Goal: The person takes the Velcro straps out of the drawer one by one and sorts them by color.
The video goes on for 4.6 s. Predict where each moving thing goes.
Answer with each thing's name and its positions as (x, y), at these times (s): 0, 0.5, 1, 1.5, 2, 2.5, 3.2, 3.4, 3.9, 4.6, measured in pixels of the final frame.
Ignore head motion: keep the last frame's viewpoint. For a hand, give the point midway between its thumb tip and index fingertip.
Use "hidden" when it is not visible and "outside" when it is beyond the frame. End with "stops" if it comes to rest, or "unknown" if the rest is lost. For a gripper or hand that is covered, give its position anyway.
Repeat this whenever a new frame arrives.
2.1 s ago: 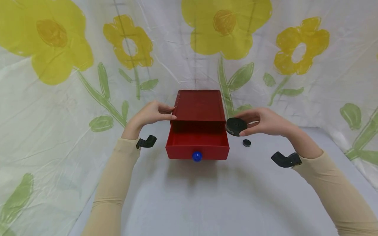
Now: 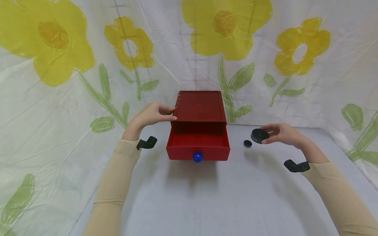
large black Velcro roll: (260, 136) (261, 138) (262, 140) (263, 141) (262, 143) (262, 143) (260, 144) stops
right hand: (259, 135) (260, 137) (261, 140) (262, 141) (261, 142) (260, 143) (259, 143) (258, 144) (257, 144) (260, 143)

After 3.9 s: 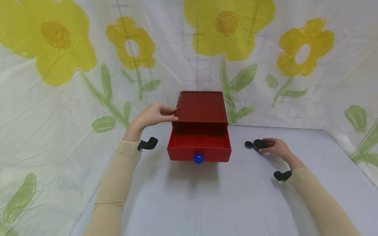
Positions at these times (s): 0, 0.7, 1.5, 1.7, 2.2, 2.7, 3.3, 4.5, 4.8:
right hand: (259, 145) (262, 144) (260, 141) (259, 140) (254, 139) (247, 141) (237, 148) (203, 167) (200, 167)

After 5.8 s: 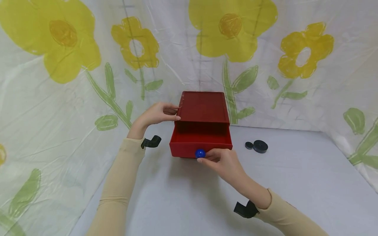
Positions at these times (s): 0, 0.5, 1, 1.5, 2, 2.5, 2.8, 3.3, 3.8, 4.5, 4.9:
red drawer with blue knob: (201, 142) (202, 137) (201, 133) (202, 130) stops
right hand: (198, 160) (198, 153) (198, 145) (199, 139) (199, 136) (200, 136) (201, 138) (201, 147) (198, 151) stops

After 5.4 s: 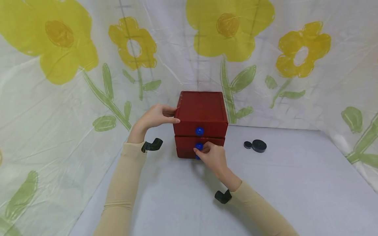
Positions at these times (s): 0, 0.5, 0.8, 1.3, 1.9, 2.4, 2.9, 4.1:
red drawer with blue knob: (200, 144) (199, 146) (199, 147) (199, 149) (199, 151) (199, 154) (199, 157) (199, 158)
right hand: (195, 152) (195, 156) (195, 158) (195, 162) (196, 166) (196, 170) (196, 175) (199, 175)

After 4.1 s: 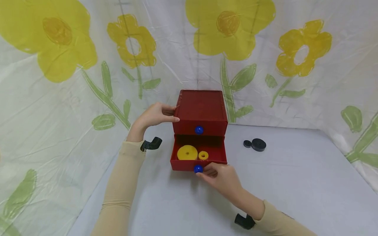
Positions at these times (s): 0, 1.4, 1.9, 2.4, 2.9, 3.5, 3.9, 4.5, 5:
right hand: (198, 175) (213, 148) (205, 147) (198, 149) stops

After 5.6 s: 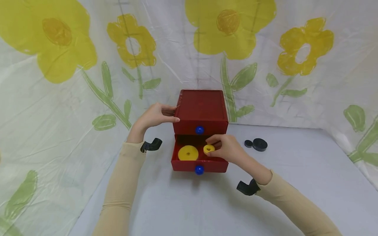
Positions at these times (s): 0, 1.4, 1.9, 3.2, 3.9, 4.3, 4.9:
small yellow Velcro roll: (209, 149) (232, 145) (239, 146) (250, 151) (251, 154) stops
right hand: (204, 148) (228, 145) (235, 146) (246, 150) (249, 153) (248, 155) (247, 156)

